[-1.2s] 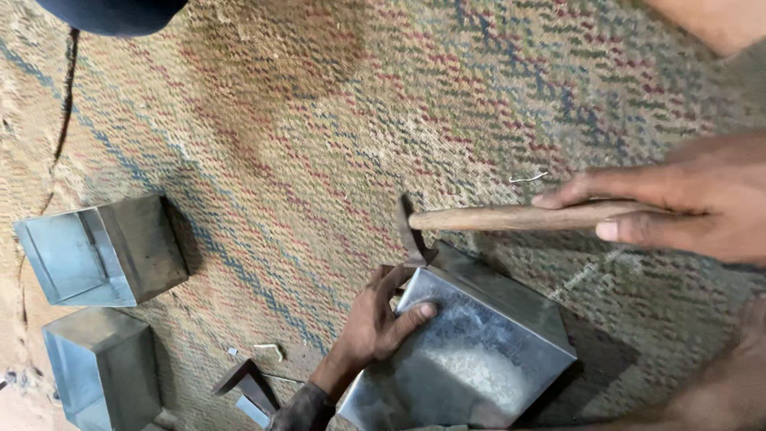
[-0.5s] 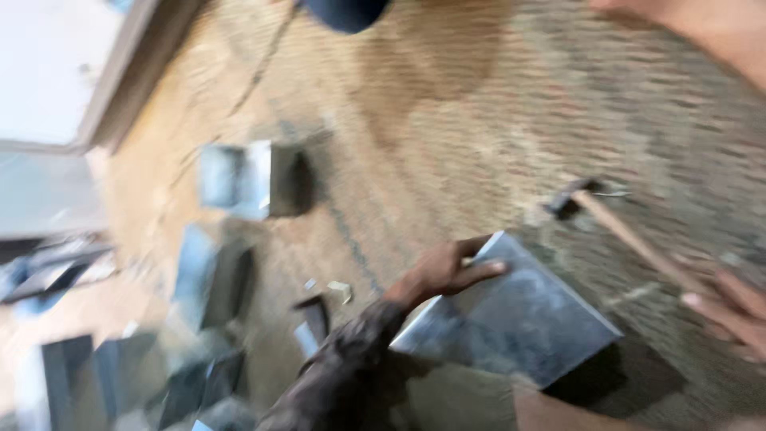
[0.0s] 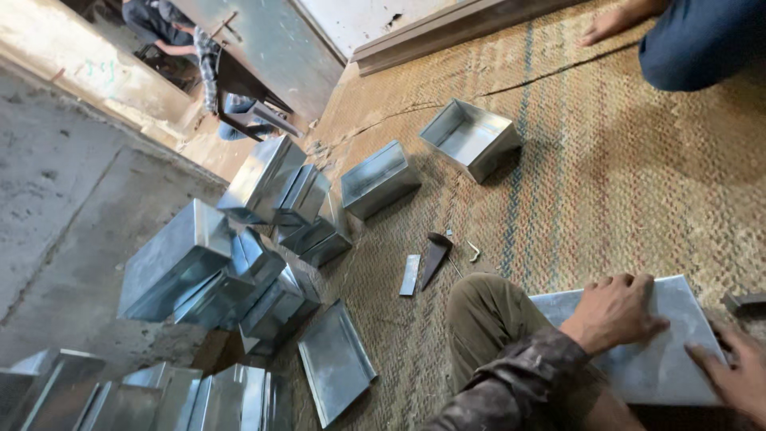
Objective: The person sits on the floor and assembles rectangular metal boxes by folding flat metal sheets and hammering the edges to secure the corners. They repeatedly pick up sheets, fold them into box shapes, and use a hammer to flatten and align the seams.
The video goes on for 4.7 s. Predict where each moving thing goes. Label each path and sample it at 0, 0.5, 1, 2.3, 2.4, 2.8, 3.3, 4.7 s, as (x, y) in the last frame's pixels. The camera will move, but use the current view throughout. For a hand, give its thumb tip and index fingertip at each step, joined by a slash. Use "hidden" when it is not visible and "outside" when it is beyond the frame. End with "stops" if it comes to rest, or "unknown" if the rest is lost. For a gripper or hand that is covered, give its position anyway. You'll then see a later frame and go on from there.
rectangular sheet-metal box: (634, 341) (647, 334) (656, 325) (411, 203) (430, 213) (513, 243) (366, 157) (244, 170)
left hand: (671, 322)/(648, 281) (445, 313)/(460, 310) (472, 324)/(492, 321) (384, 280)/(408, 259) (405, 295)/(421, 274) (450, 335)/(454, 302) (374, 217)/(371, 216) (260, 157)/(281, 165)
right hand: (678, 326)/(685, 301) (688, 320)/(703, 304) (680, 358)/(683, 315) (554, 303)/(562, 271) (515, 279)/(531, 239) (573, 252)/(562, 246) (458, 282)/(469, 263) (426, 399)/(422, 348)

